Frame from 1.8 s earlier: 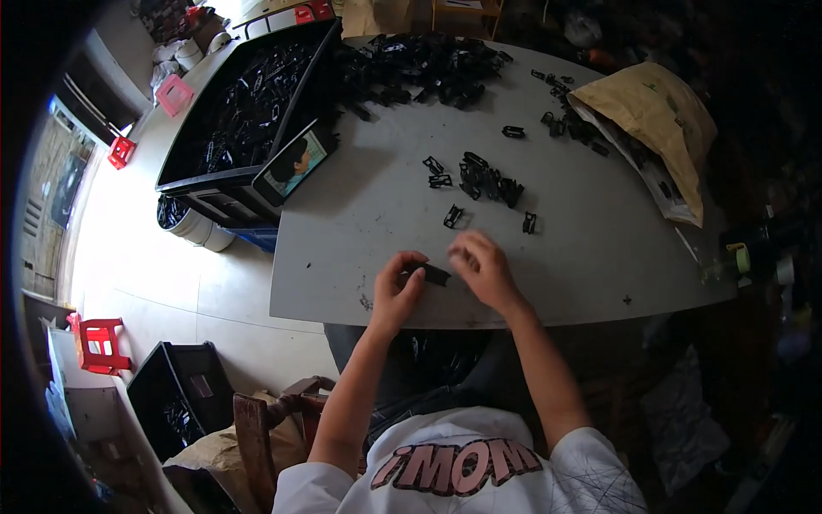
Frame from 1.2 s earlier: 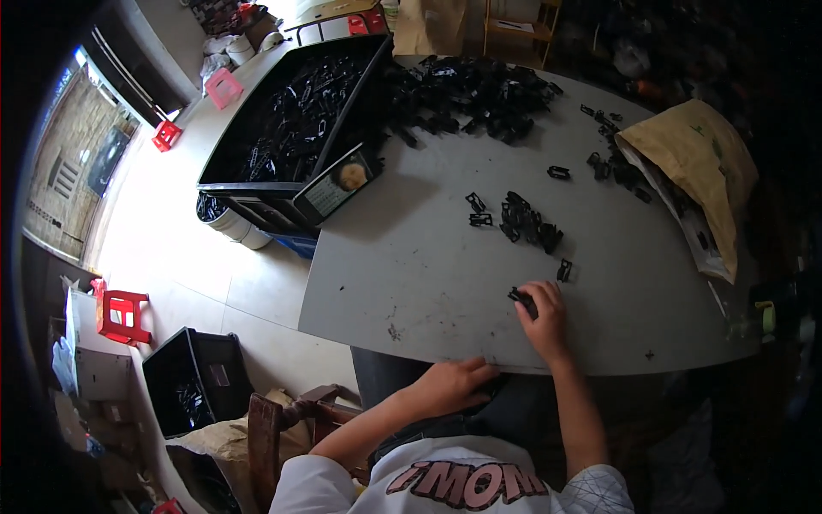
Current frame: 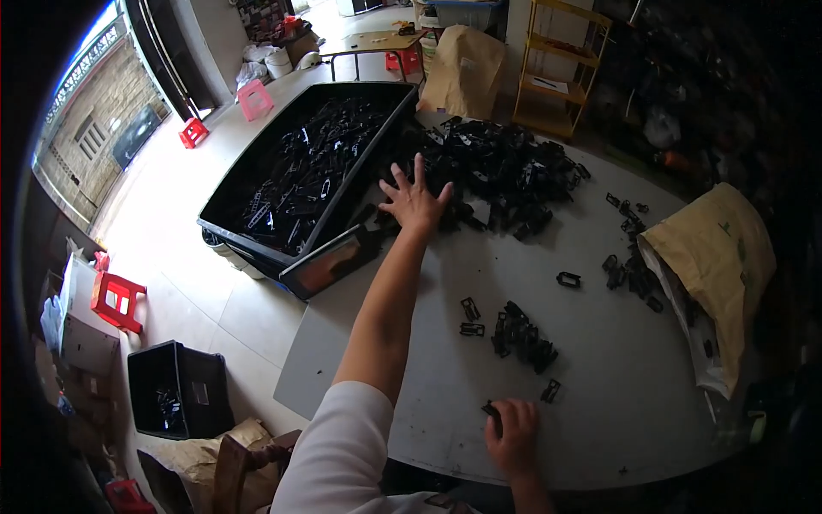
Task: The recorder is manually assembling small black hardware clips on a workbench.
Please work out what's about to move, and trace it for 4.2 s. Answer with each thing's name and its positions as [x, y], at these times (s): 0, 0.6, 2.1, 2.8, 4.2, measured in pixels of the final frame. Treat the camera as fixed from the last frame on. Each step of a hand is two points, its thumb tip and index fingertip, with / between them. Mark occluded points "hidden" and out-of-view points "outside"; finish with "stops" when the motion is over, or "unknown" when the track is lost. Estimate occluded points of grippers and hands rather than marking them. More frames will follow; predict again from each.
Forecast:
black slotted clip frame: [492, 414] [493, 412] [479, 425] stops
bunch of black clip parts: [443, 212] [443, 229] [385, 356] [386, 341] [386, 341]
black slotted clip frame: [551, 391] [551, 391] [514, 419] [495, 432] [452, 449]
long black clip body: hidden hidden hidden [421, 416] [444, 434]
left hand: [444, 185]/[412, 163] [476, 231]/[461, 202] [397, 381]/[404, 369] [438, 424]/[436, 404] [443, 433]/[446, 421]
right hand: [491, 420]/[497, 406] [492, 415]/[497, 401] [520, 406]/[524, 401] [556, 364]/[561, 354] [458, 451]/[462, 437]

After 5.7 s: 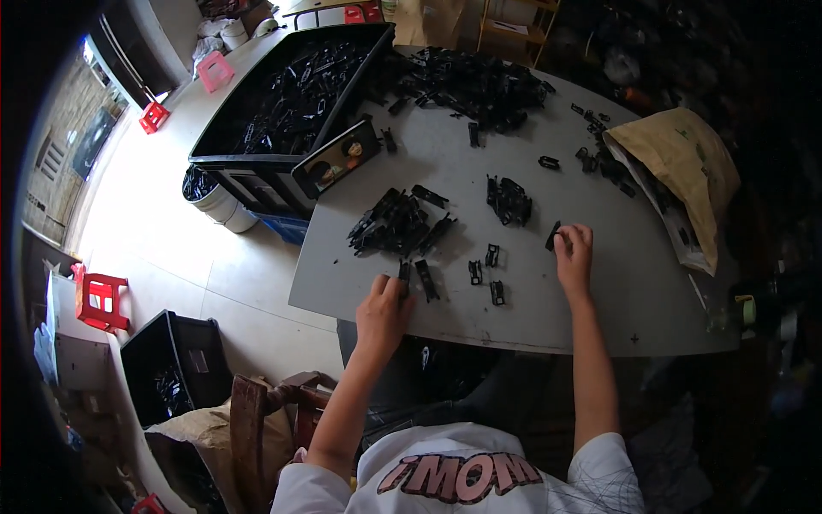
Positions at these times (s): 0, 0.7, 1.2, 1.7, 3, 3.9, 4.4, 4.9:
black slotted clip frame: [497, 293] [497, 293] [501, 293] [480, 326] hidden hidden hidden hidden
black slotted clip frame: [475, 272] [475, 272] [475, 272] [475, 272] [475, 272] [497, 306] [481, 313] [473, 329]
long black clip body: [405, 274] [465, 327] [467, 326] [455, 319] hidden hidden hidden hidden
long black clip body: [426, 280] [426, 280] [426, 280] [426, 280] [432, 269] [438, 311] [440, 313] [449, 326]
left hand: [407, 300]/[403, 289] [457, 322]/[463, 316] [459, 323]/[462, 317] [455, 313]/[460, 308] [432, 280]/[427, 258] [431, 320]/[434, 301] [434, 322]/[439, 302] [443, 332]/[447, 309]
right hand: [557, 235]/[559, 233] [542, 288]/[555, 290] [496, 298]/[511, 291] [476, 331]/[478, 313] [504, 279]/[518, 274] [508, 316]/[514, 299] [481, 323]/[481, 303] [460, 337]/[469, 318]

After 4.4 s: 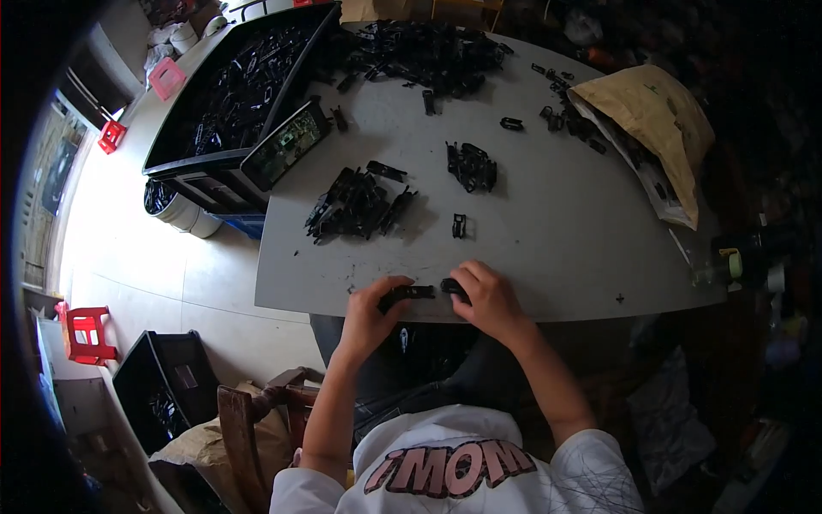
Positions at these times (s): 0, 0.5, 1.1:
black slotted clip frame: [453, 288] [447, 306] hidden
long black clip body: [410, 293] [422, 305] hidden
left hand: [406, 303]/[408, 281] [416, 312]/[417, 287] [417, 272]/[419, 258]
right hand: [455, 298]/[453, 277] [434, 315]/[442, 294] [454, 224]/[465, 209]

